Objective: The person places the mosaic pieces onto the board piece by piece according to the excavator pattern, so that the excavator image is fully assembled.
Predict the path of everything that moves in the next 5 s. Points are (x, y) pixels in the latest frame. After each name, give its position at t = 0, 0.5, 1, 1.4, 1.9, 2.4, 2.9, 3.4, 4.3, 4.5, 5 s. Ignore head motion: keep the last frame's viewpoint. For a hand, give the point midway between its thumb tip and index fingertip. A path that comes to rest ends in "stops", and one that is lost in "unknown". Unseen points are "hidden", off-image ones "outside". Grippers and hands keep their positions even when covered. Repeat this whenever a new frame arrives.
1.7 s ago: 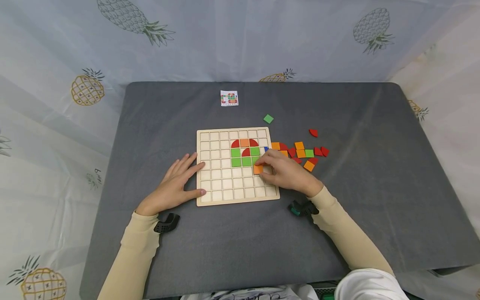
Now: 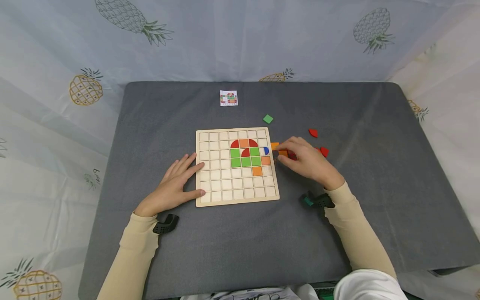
orange square tile: (299, 146) (299, 146) (299, 146) (299, 146) (301, 146) (284, 147) (261, 154) (247, 169) stops
right hand: (278, 156) (306, 150) (309, 151) (306, 145) (303, 147) (288, 148) (263, 156) (247, 170) (251, 165) (263, 154) (278, 147)

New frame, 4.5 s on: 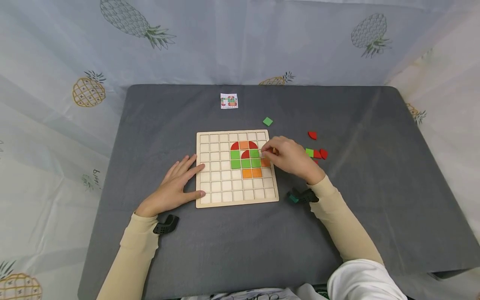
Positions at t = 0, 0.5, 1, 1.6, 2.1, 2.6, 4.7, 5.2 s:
orange square tile: (275, 147) (275, 147) (274, 150) (266, 153) (247, 174) (243, 183) stops
orange square tile: (282, 157) (282, 157) (282, 157) (282, 157) (282, 157) (282, 157) (281, 155) (260, 162)
right hand: (263, 155) (277, 149) (278, 151) (270, 156) (253, 174) (246, 184) (280, 158) (264, 165)

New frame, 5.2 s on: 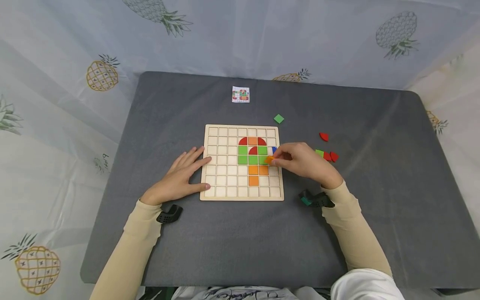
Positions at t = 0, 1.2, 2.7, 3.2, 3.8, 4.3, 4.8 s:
orange square tile: (270, 160) (264, 180) stops
red quarter-circle tile: (291, 148) (291, 148) (293, 148) (290, 147) (278, 156) (274, 170) (274, 171)
right hand: (274, 164) (270, 182) (293, 150) (292, 149) (282, 159) (277, 172) (276, 172)

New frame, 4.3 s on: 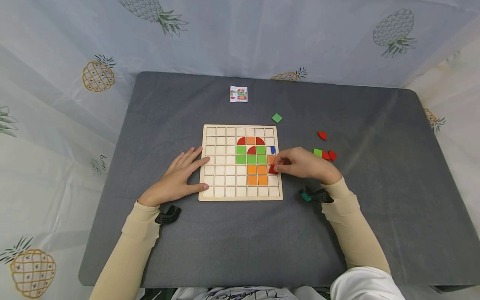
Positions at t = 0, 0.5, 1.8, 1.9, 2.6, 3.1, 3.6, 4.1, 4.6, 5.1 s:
red quarter-circle tile: (298, 154) (298, 154) (298, 154) (298, 155) (290, 151) (289, 151) (275, 173) (274, 180) stops
right hand: (275, 171) (274, 171) (303, 151) (302, 152) (298, 152) (290, 153) (280, 176) (278, 183) (283, 183) (284, 171)

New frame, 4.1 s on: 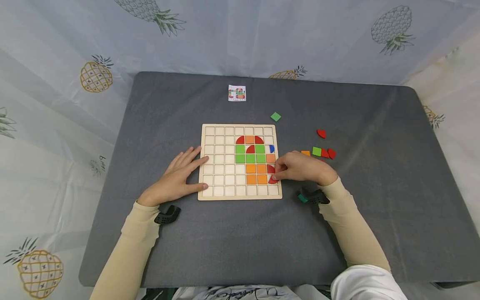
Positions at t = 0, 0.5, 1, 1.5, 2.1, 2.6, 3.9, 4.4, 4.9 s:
red quarter-circle tile: (321, 133) (321, 133) (321, 133) (321, 133) (320, 133) (320, 133) (250, 151) (239, 165) (240, 169)
right hand: (277, 182) (282, 182) (283, 169) (323, 120) (323, 129) (321, 135) (251, 152) (239, 166) (239, 169)

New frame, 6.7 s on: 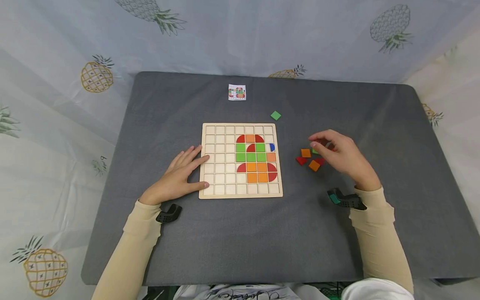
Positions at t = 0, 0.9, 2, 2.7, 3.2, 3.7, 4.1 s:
red quarter-circle tile: hidden (325, 151) (251, 169) (242, 179) (243, 178) stops
right hand: (312, 143) (326, 153) (252, 173) (237, 186) (237, 184) (236, 181) (237, 180)

